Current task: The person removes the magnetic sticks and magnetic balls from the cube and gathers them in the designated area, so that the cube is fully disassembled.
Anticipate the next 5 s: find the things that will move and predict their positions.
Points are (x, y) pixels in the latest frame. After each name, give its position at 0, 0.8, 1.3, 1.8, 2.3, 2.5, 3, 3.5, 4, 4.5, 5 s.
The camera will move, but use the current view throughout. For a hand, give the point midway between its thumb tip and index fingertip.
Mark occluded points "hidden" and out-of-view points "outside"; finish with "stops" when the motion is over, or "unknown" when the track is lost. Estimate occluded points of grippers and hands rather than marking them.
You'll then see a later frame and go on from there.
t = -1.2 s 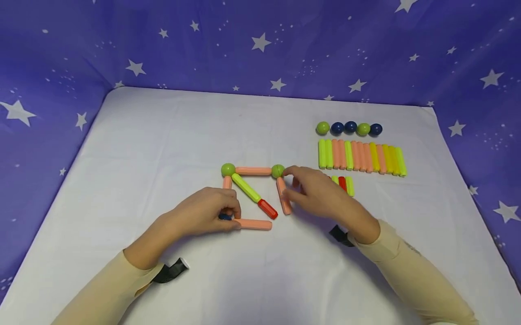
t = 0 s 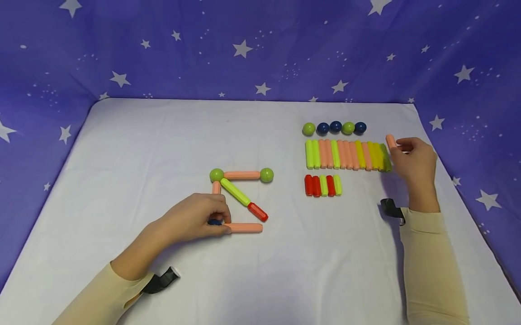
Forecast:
short red magnetic stick: (258, 212) (258, 212) (258, 212) (261, 213) (336, 161) (359, 169) (345, 182) stops
long pink magnetic stick: (243, 227) (243, 227) (243, 227) (243, 227) (243, 227) (243, 227) (243, 227) (243, 227) (237, 229) (281, 204) (385, 145)
left hand: (226, 231) (227, 231) (224, 231) (224, 231) (226, 231) (226, 231) (227, 230) (218, 232) stops
right hand: (397, 142) (378, 136) (263, 192) (257, 215) (333, 160) (352, 163) (343, 175) (299, 192) (242, 233) (283, 208) (388, 144)

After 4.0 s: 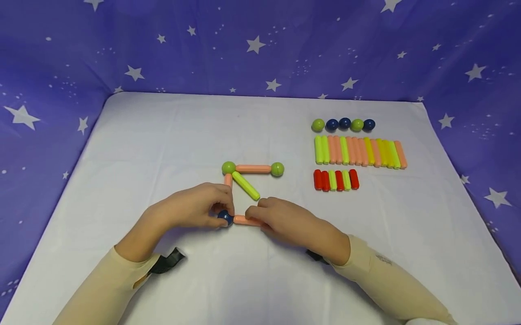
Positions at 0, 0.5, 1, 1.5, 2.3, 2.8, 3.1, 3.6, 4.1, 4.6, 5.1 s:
long pink magnetic stick: (249, 220) (292, 197) (395, 141) (407, 153) stops
green magnetic ball: (278, 169) (278, 169) (278, 169) (278, 169) (278, 169) (277, 168) (291, 164) (349, 134) (388, 129) (382, 128) (382, 127)
left hand: (226, 223) (226, 223) (228, 223) (229, 224) (230, 175) (238, 172) stops
right hand: (254, 224) (294, 201) (398, 141) (415, 155) (305, 162) (271, 173) (282, 166) (342, 131) (383, 127) (379, 129) (382, 126)

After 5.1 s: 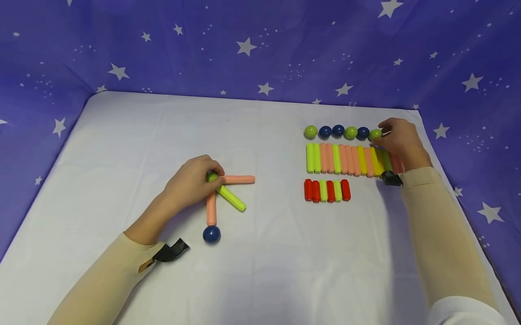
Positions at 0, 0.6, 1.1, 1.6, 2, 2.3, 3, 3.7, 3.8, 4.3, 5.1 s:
long pink magnetic stick: (238, 180) (238, 180) (243, 199) (330, 160) (413, 157) (407, 162) (404, 164) stops
long lime magnetic stick: (232, 199) (232, 199) (232, 199) (232, 199) (232, 199) (232, 199) (246, 213) (294, 180) (309, 167) (418, 151) (409, 160)
green magnetic ball: (212, 178) (220, 184) (223, 186) (223, 184) (224, 185) (224, 184) (231, 190) stops
left hand: (221, 180) (223, 183) (227, 185) (226, 185) (227, 185) (227, 185) (235, 191) stops
right hand: (376, 133) (300, 164) (245, 195) (325, 153) (413, 151) (416, 152) (243, 217) (292, 180) (308, 167) (421, 148) (414, 161)

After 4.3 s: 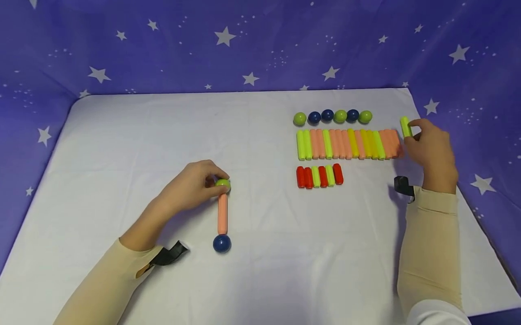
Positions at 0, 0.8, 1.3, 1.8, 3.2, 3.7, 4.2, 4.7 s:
long lime magnetic stick: (407, 131) (400, 141) (389, 140) stops
dark blue magnetic ball: (221, 243) (221, 243) (221, 243) (228, 226) (346, 134) (381, 117) stops
green magnetic ball: (223, 186) (223, 185) (220, 185) (197, 181) hidden (207, 174) (207, 168) (212, 168)
long pink magnetic stick: (222, 214) (222, 214) (222, 214) (209, 206) (217, 215) (214, 211) (204, 186) (203, 190)
row of long pink, lime and yellow sticks: (340, 144) (340, 144) (327, 145) stops
left hand: (226, 186) (226, 186) (224, 186) (201, 184) (222, 215) (219, 211) (209, 198) (206, 197)
right hand: (410, 127) (405, 142) (392, 138) (306, 158) (344, 131) (382, 114) (378, 114) (373, 109)

